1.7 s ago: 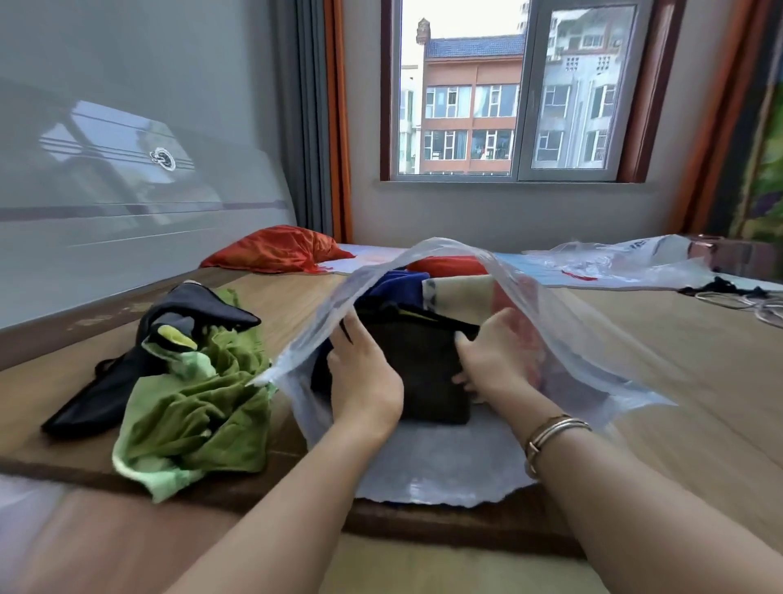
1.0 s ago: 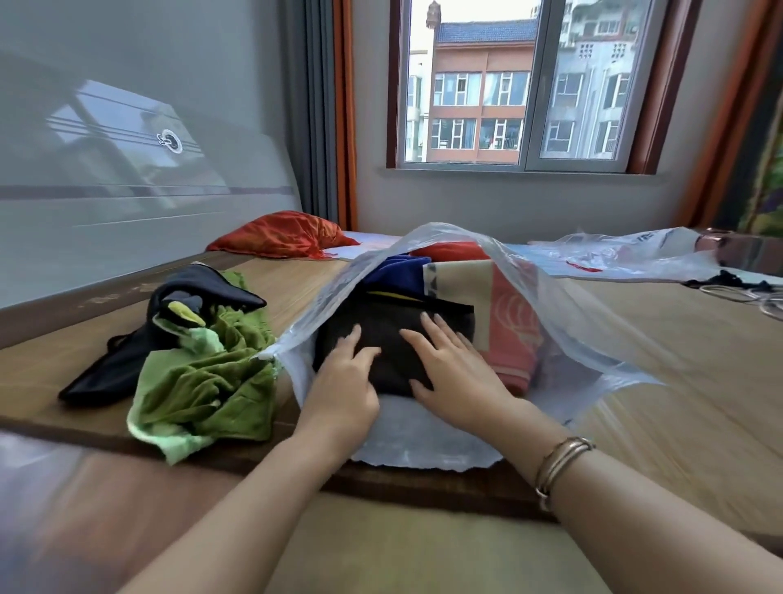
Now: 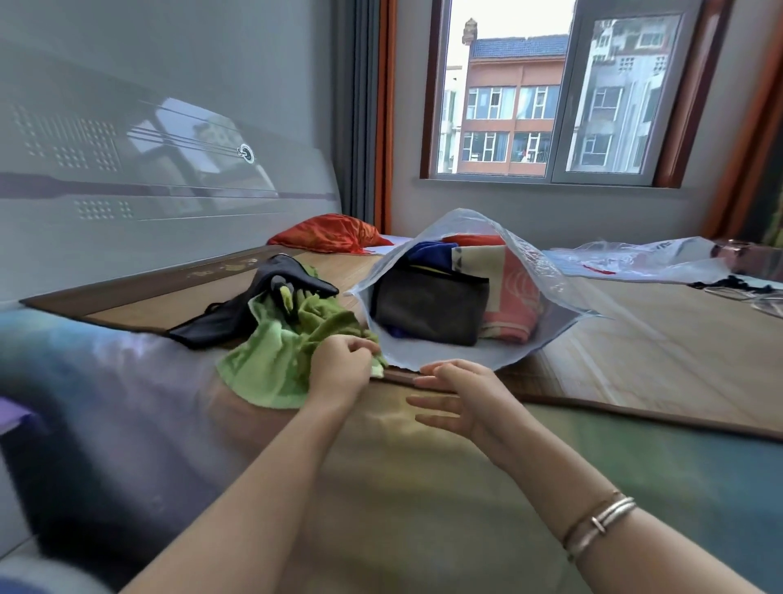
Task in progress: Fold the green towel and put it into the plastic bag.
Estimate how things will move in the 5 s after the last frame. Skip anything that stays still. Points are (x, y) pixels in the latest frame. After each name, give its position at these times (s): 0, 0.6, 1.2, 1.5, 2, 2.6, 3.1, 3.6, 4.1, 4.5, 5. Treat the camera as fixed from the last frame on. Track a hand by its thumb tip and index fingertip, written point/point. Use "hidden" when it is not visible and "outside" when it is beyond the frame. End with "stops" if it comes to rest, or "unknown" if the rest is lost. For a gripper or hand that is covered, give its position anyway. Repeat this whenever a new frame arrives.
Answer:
olive green patterned towel: (328, 328) (364, 366) (463, 424) (453, 446) (457, 453) (488, 482) (504, 394) (532, 353) (498, 457) (482, 476) (459, 477)
left hand: (358, 352)/(380, 349) (366, 420)/(324, 348) (419, 350)/(381, 370) (433, 377)/(423, 354) (447, 338)/(448, 362) (434, 357)/(445, 345) (410, 208)/(420, 212) (374, 147)/(391, 151) (392, 369)/(366, 344) (530, 363)/(522, 359) (489, 333)/(491, 335)
right hand: (431, 377)/(418, 375) (418, 364)/(427, 366) (516, 356)/(515, 371) (473, 370)/(451, 410) (461, 363)/(446, 360) (509, 368)/(495, 401) (741, 236)/(682, 248) outside (618, 342)/(601, 327) (568, 372)/(543, 352) (508, 501)/(549, 534)

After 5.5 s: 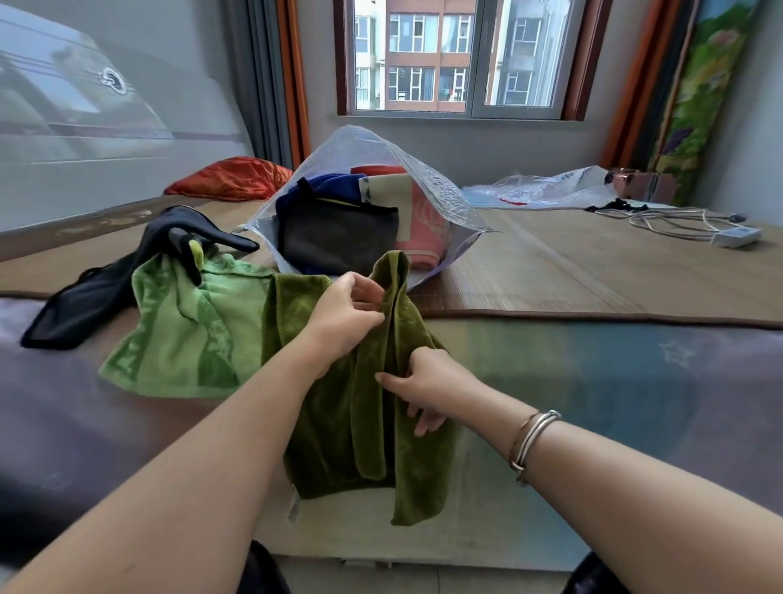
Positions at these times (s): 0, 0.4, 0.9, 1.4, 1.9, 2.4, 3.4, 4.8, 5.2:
olive green patterned towel: (361, 398) (355, 390) (349, 391) (360, 383) (360, 385) (355, 381) (341, 381) (353, 364) (356, 277)
left hand: (383, 314)/(382, 292) (381, 409)/(364, 374) (371, 364)/(373, 349) (364, 318)/(377, 302) (358, 316)/(373, 297) (342, 307)/(352, 297) (350, 287)/(338, 287) (364, 314)/(350, 299) (317, 276)/(311, 298)
right hand: (374, 374)/(405, 397) (380, 355)/(380, 385) (405, 286)/(413, 299) (400, 309)/(410, 307) (410, 295)/(418, 282) (371, 353)/(371, 335) (372, 321)/(361, 319) (383, 239)/(388, 236) (442, 112)/(450, 122)

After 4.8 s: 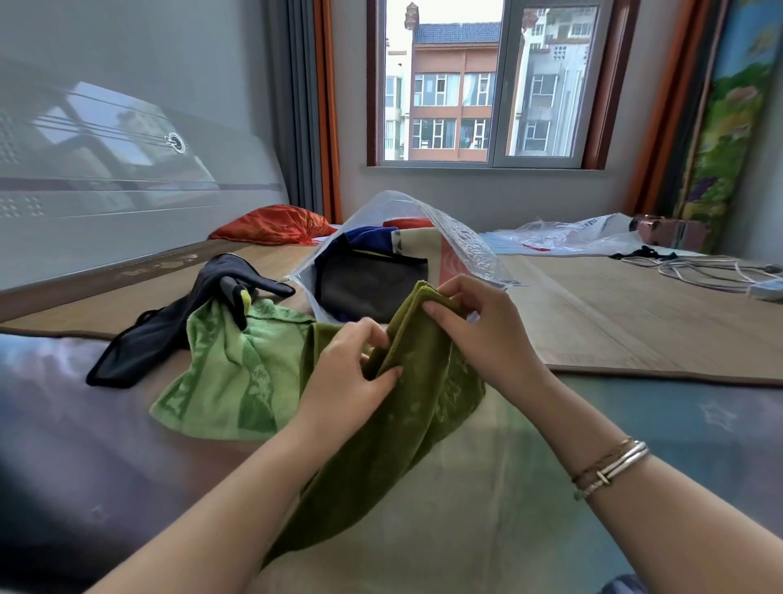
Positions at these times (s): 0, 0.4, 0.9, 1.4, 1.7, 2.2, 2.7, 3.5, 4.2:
olive green patterned towel: (391, 416) (397, 334) (406, 264) (434, 390) (419, 390) (421, 410) (424, 433) (426, 437) (432, 418)
left hand: (401, 367)/(389, 353) (360, 331)/(354, 352) (293, 151)/(276, 149) (294, 292)/(302, 291) (291, 287)/(306, 283) (298, 329)/(307, 317) (306, 372)/(310, 365) (299, 400)/(310, 366) (321, 373)/(323, 366)
right hand: (422, 299)/(426, 296) (478, 191)/(485, 198) (600, 59)/(596, 81) (543, 233)/(546, 245) (519, 268)/(522, 278) (532, 316)/(533, 311) (526, 357)/(524, 367) (546, 376)/(538, 360) (565, 345)/(542, 324)

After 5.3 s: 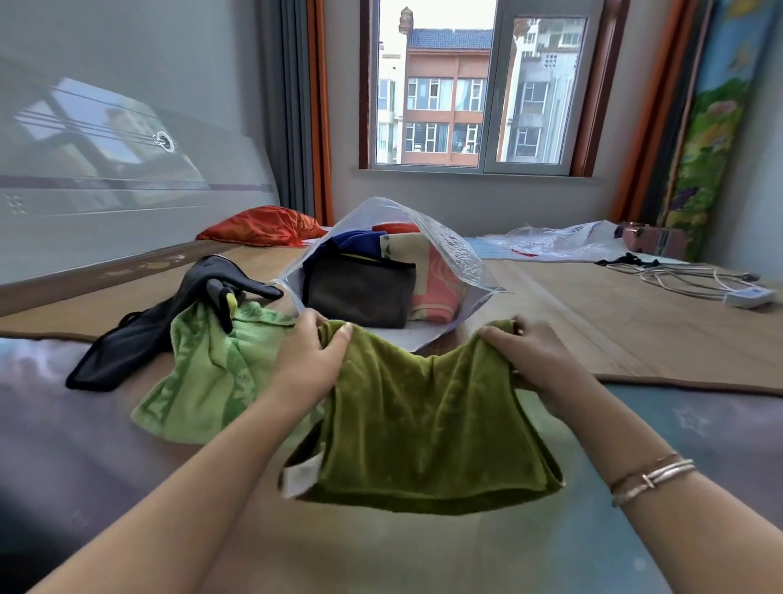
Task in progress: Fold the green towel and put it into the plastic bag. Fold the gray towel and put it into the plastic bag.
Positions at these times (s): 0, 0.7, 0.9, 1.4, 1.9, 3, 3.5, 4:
olive green patterned towel: (422, 423) (369, 302) (389, 263) (396, 265) stops
gray towel with yellow backing: (226, 288) (226, 288) (226, 288) (226, 288) (226, 288) (226, 288) (236, 260) (270, 300)
light green striped towel: (218, 374) (218, 374) (218, 374) (218, 374) (218, 374) (218, 374) (236, 369) (260, 393)
dark gray towel with brown backing: (126, 345) (126, 345) (126, 345) (126, 345) (126, 345) (126, 345) (126, 345) (180, 341)
left hand: (348, 322)/(331, 336) (348, 267)/(353, 262) (370, 261)/(348, 256) (380, 314)/(351, 280) (378, 320)/(358, 291) (201, 355)/(198, 338) (226, 339)/(212, 325) (172, 333)/(196, 337)
right hand: (477, 328)/(482, 335) (385, 273)/(375, 290) (402, 223)/(414, 228) (414, 270)/(407, 241) (378, 278)/(391, 238) (232, 326)/(254, 316) (258, 232)/(250, 234) (294, 273)/(291, 279)

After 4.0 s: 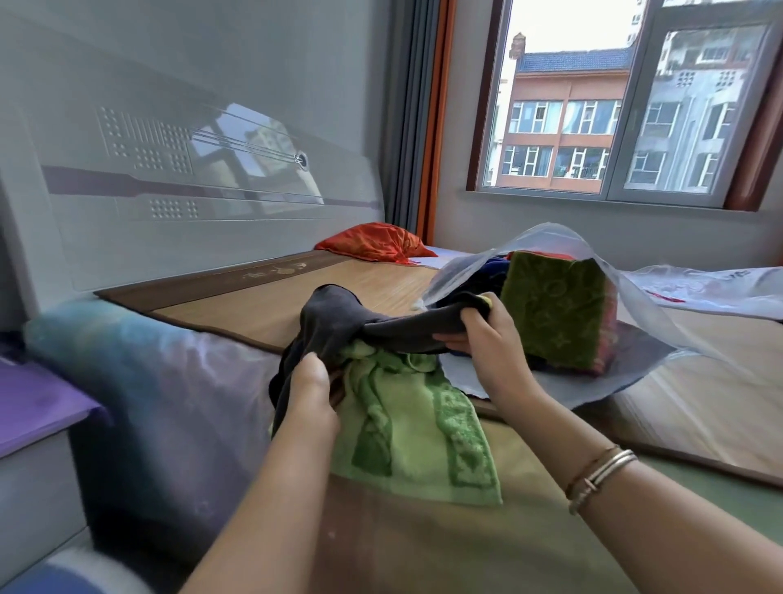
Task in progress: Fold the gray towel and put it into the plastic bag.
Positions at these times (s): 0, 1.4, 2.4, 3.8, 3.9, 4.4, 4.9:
gray towel with yellow backing: (416, 327) (462, 344) (491, 350) (610, 521) (606, 503) (626, 459) (587, 462)
dark gray towel with brown backing: (306, 349) (352, 320) (372, 345) (566, 430) stops
left hand: (320, 349)/(336, 355) (364, 326)/(378, 319) (386, 379)/(398, 337) (622, 379)/(627, 390) (616, 373)/(602, 370) (557, 411)/(542, 487) (505, 378)/(509, 378)
right hand: (459, 305)/(453, 311) (537, 319)/(541, 319) (572, 346)/(601, 337) (672, 492)/(642, 477) (683, 448)/(649, 441) outside/(738, 359) (753, 391)/(731, 400)

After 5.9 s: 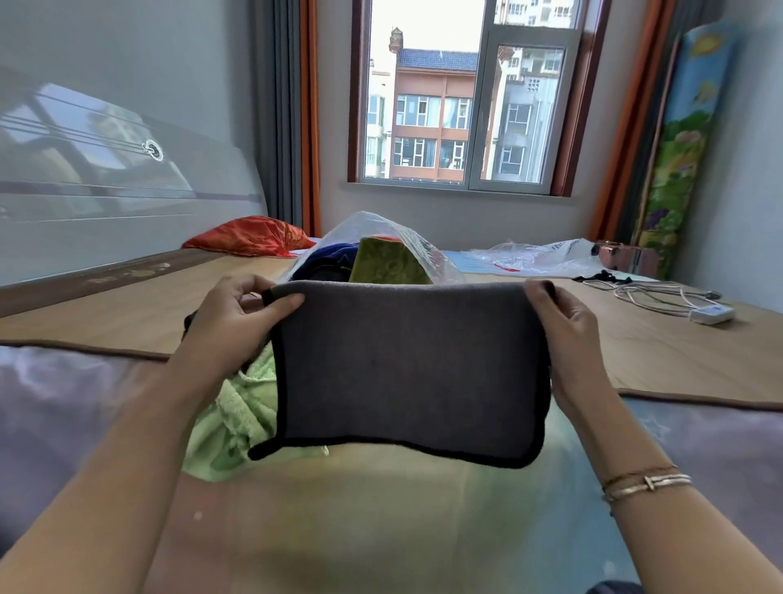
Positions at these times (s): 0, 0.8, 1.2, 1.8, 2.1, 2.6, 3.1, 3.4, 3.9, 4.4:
gray towel with yellow backing: (410, 370) (400, 424) (377, 383) (375, 364) (382, 372) (374, 384) (377, 373) (367, 375) (340, 292) (346, 276)
translucent plastic bag: (373, 255) (373, 255) (373, 255) (373, 255) (373, 255) (373, 255) (373, 255) (373, 255) (381, 276) (375, 284)
left hand: (308, 293)/(290, 300) (330, 334)/(316, 335) (359, 307)/(368, 308) (335, 307)/(347, 296) (341, 322)/(352, 308) (366, 324)/(364, 330) (343, 308)/(344, 316) (366, 309)/(365, 309) (303, 271)/(280, 252) (288, 289)/(271, 276)
right hand: (528, 278)/(515, 301) (482, 361)/(484, 352) (392, 355)/(378, 288) (431, 334)/(432, 315) (414, 362)/(403, 368) (421, 347)/(429, 350) (454, 339)/(453, 343) (384, 343)/(376, 320) (348, 254)/(346, 249) (359, 232)/(362, 225)

